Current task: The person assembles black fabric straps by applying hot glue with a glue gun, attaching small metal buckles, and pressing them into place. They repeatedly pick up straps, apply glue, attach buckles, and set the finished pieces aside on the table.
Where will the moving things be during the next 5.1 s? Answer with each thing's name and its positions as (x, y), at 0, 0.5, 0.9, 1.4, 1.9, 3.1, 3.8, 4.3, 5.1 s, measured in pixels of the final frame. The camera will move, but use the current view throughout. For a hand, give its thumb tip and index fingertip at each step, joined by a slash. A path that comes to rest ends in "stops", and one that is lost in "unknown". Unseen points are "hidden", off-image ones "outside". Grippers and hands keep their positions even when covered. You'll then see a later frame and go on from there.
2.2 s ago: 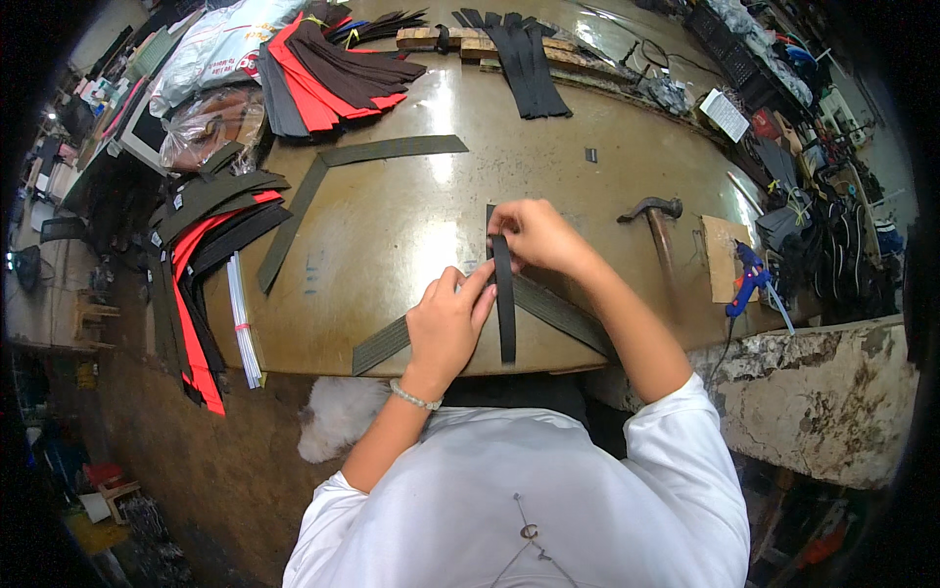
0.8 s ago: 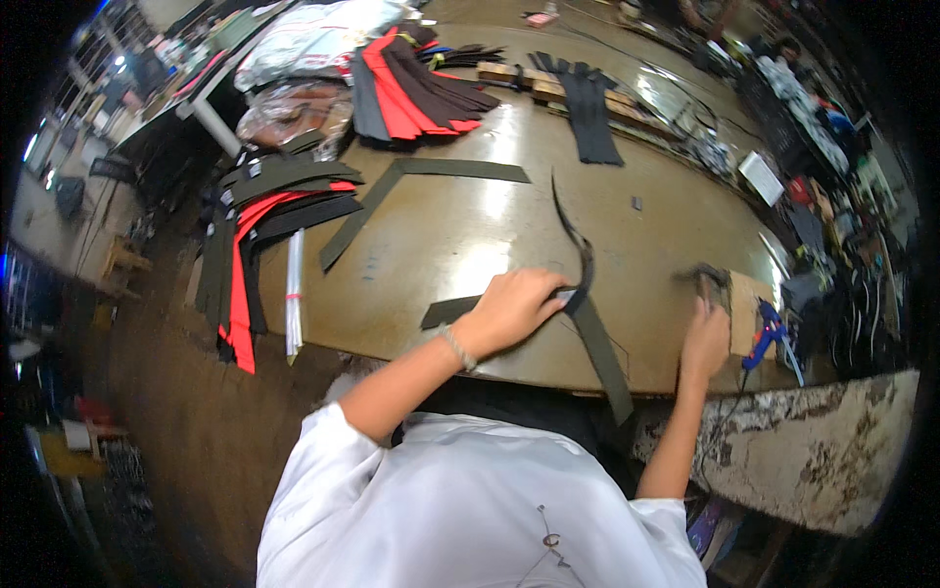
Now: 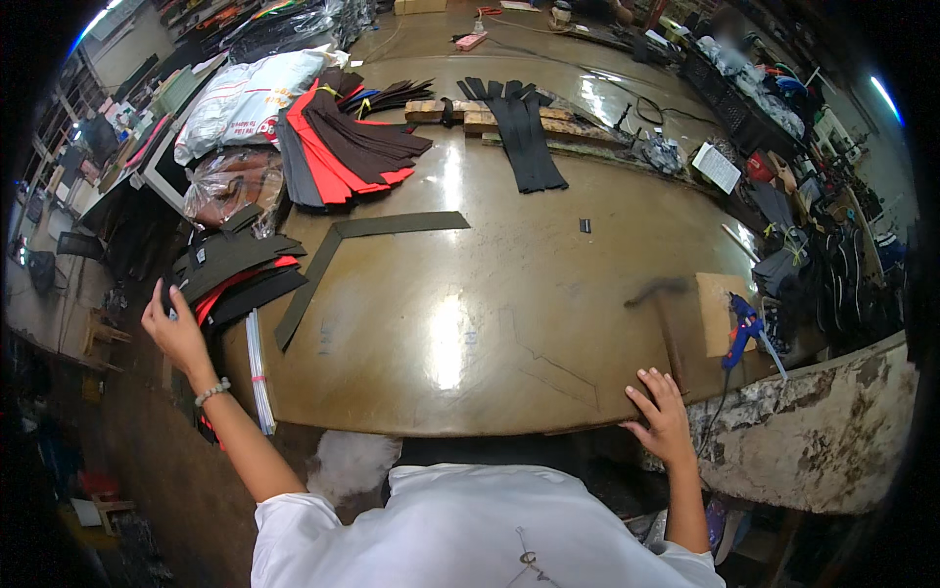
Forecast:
curled black strap: (446, 112) (447, 113) (459, 140) (483, 328) (479, 321) (490, 333) (478, 349) (547, 415) (473, 315)
small white printed label: hidden hidden hidden (437, 369) (456, 414) (455, 405) hidden hidden (455, 421)
left hand: (173, 287)/(157, 282) (439, 123)/(429, 118) (448, 172)/(444, 168) (470, 357)/(469, 361) (481, 405)/(474, 408) (474, 440)/(491, 408) (512, 415)/(515, 396) (494, 440)/(498, 440) (473, 409)/(466, 407)
right hand: (626, 429)/(629, 392) (637, 424)/(627, 403) (631, 426)/(630, 395) (485, 290)/(472, 291) (479, 239)/(482, 229) (494, 252)/(479, 240) (500, 378)/(510, 357) (526, 426)/(506, 413) (480, 230)/(493, 225)

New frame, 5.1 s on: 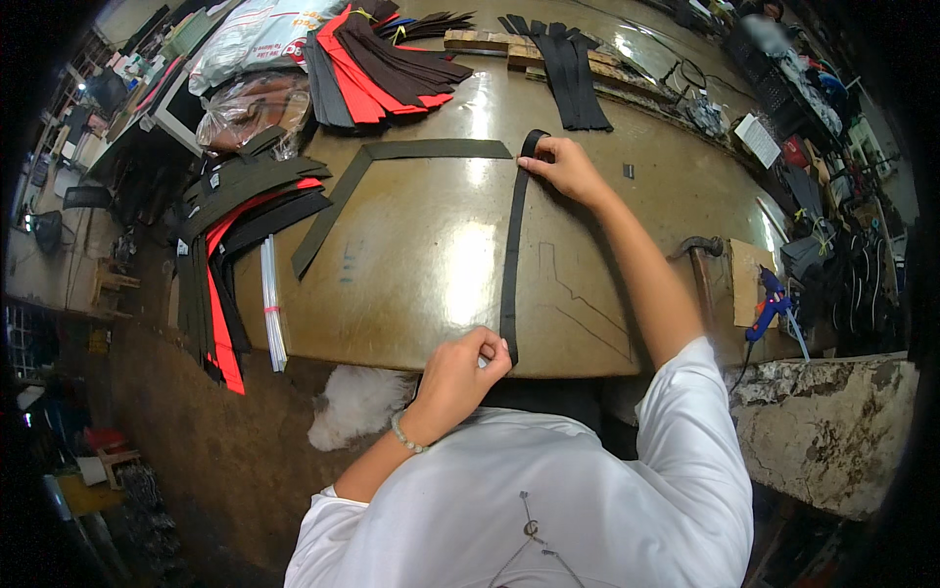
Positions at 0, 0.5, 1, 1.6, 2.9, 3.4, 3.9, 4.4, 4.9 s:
blue hot glue gun: (773, 300) (773, 300) (773, 300) (773, 300) (773, 300) (773, 300) (773, 300) (778, 278) (584, 262)
curled black strap: (513, 247) (534, 252) (694, 144) (702, 149) stops
straight black strap: hidden hidden hidden (568, 99) (548, 242) (525, 255) (522, 249) stops
small white printed label: (483, 360) (480, 371) (480, 372) (476, 349) (485, 341) (473, 334) (468, 321) stops
left hand: (504, 349)/(495, 346) (511, 365)/(503, 346) (507, 360)/(501, 353) (507, 345)/(501, 341) (527, 337)/(521, 341) (509, 360)/(507, 333) (509, 356)/(514, 315) stops
right hand: (519, 164)/(532, 160) (549, 157)/(564, 170) (675, 93)/(683, 102) (578, 139)/(581, 136) (535, 320)/(526, 337) (518, 147)/(526, 141) (646, 246)/(655, 233) (761, 269)/(785, 273) (578, 276)/(597, 256)

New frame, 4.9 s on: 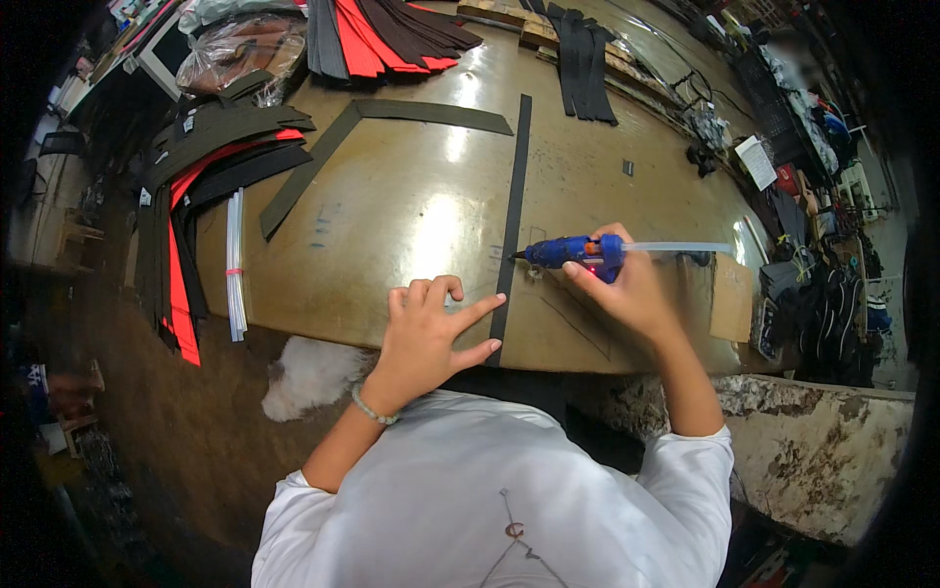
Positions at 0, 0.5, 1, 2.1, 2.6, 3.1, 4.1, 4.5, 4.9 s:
blue hot glue gun: (579, 254) (575, 224) (745, 271) (723, 271) (723, 271) (723, 271) (707, 264) (709, 256) (751, 294)
olive V-shaped strap: (358, 109) (358, 109) (358, 110) (532, 223) (510, 243) stops
left hand: (491, 343)/(499, 301) (491, 343)/(499, 299) (355, 130)/(335, 103) (496, 223)/(490, 211) (481, 244)/(475, 240) (480, 258)/(509, 241) (487, 252)/(491, 237) stops
right hand: (569, 268)/(590, 250) (563, 245)/(581, 223) (743, 265)/(743, 273) (552, 235)/(554, 218) (526, 252)/(530, 242) (550, 282)/(527, 246) (720, 286)/(735, 271) (700, 264)/(726, 253) (738, 291)/(747, 292)

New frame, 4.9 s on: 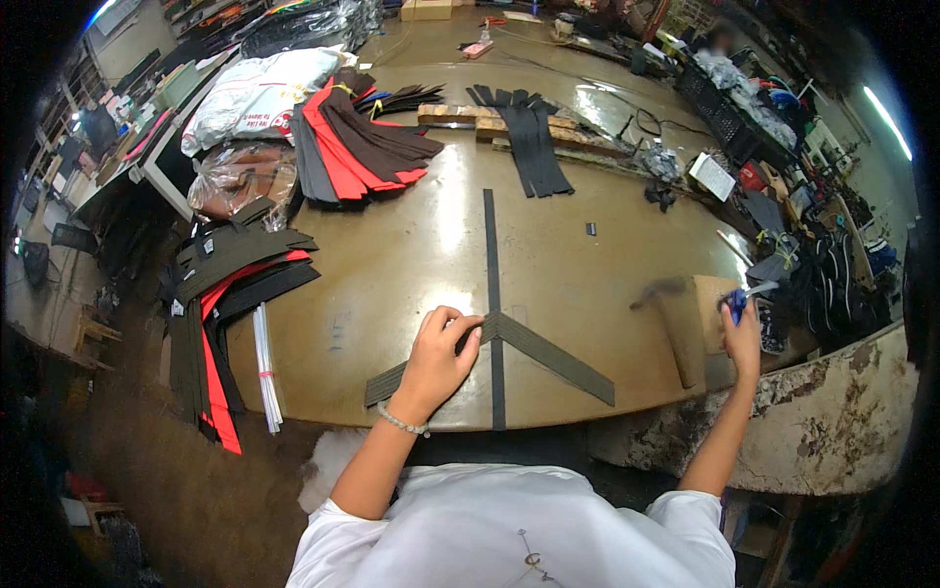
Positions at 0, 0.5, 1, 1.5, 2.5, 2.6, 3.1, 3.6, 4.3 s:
blue hot glue gun: (737, 301) (556, 291) (549, 309) (739, 290) (740, 320) stops
small black label: (590, 228) (590, 228) (590, 228) (590, 228) (595, 242) (588, 244) (558, 299) (512, 373) (466, 319)
small white printed label: hidden hidden hidden hidden hidden hidden hidden (469, 384) (426, 328)
left hand: (477, 335)/(477, 322) (477, 337)/(477, 324) (476, 336)/(475, 323) (467, 328)/(471, 311) (470, 336)/(475, 326) (471, 334)/(475, 326) (460, 318)/(473, 311) (498, 383)/(498, 384) (458, 320)/(449, 323)
right hand: (723, 303)/(734, 300) (552, 303)/(565, 291) (544, 322)/(556, 308) (737, 285)/(731, 297) (591, 229)/(599, 229) (584, 230)/(591, 230) (540, 290)/(534, 279) (530, 370)/(522, 348) (533, 333)/(531, 317)

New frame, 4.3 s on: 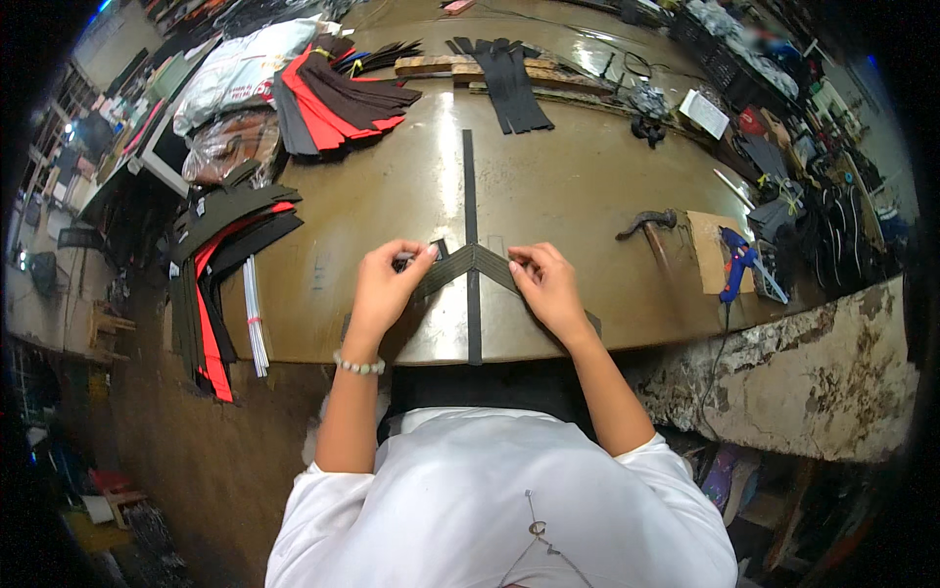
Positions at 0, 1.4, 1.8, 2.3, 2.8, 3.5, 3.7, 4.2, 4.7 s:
claw hammer: (654, 243) (654, 243) (654, 243) (654, 243) (654, 243) (517, 240) (518, 239) (633, 216) (633, 216)
straight black strap: (472, 235) (471, 229) (469, 215) (465, 211) (467, 203) (467, 203) (471, 203) (471, 143) (487, 223)
olive V-shaped strap: (473, 257) (475, 265) (480, 262) (472, 261) (476, 258) (476, 258) (477, 256) (440, 193) (481, 272)
small black label: (438, 250) (469, 261) (470, 260) (470, 259) (471, 259) (471, 259) (472, 257) hidden hidden
left hand: (432, 253)/(426, 257) (466, 266)/(464, 260) (469, 268)/(464, 264) (475, 270)/(473, 249) (460, 267)/(458, 249) (449, 278)/(447, 267) (456, 280)/(445, 259) (438, 237)/(451, 244) (467, 267)/(461, 260)
right hand: (513, 266)/(511, 251) (490, 257)/(481, 250) (477, 248)/(480, 243) (488, 254)/(488, 248) (530, 269)/(527, 239) (508, 256)/(520, 263) (528, 251)/(545, 262) (497, 216)/(483, 221) (480, 273)/(484, 271)

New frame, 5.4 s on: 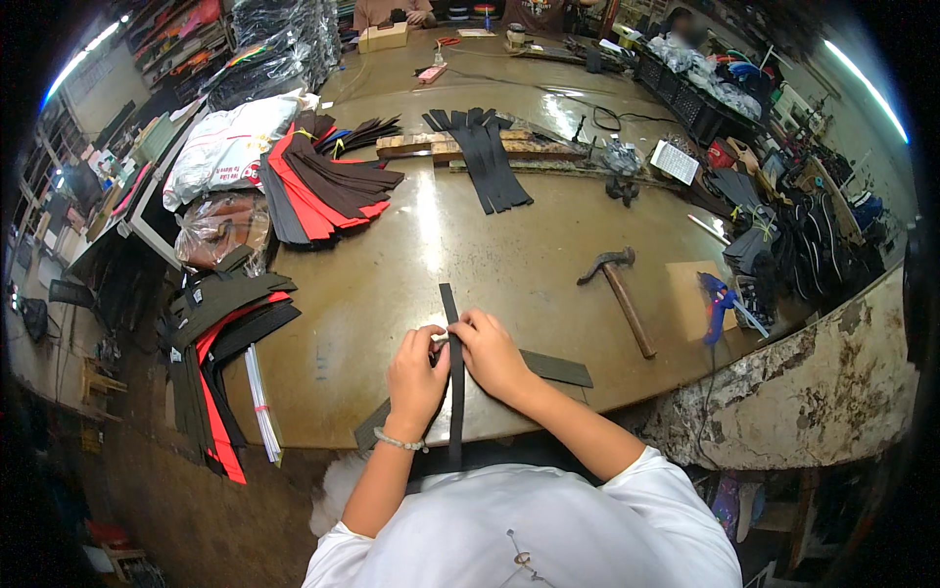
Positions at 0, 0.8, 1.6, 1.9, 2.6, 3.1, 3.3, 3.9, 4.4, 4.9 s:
blue hot glue gun: (720, 301) (720, 301) (539, 307) (498, 311) (508, 364) (711, 300) (701, 307) stops
small white printed label: hidden hidden hidden hidden hidden (443, 387) (478, 395) (488, 354) (499, 374) (493, 365)
left hand: (446, 348)/(441, 333) (450, 351)/(457, 332) (445, 367)/(449, 356) (445, 366)/(448, 357) (444, 367)/(448, 354) (451, 372)/(421, 308) (492, 392)/(464, 312) (478, 369)/(482, 352) (486, 378)/(494, 370) (475, 365)/(488, 367)
right hand: (463, 345)/(453, 325) (533, 404)/(530, 384) (547, 318)/(559, 285) (500, 323)/(517, 287) (515, 379)/(524, 346) (707, 305)/(720, 323) (537, 375)/(536, 345) (486, 376)/(486, 363) (514, 369)/(507, 349) (515, 374)/(504, 367)

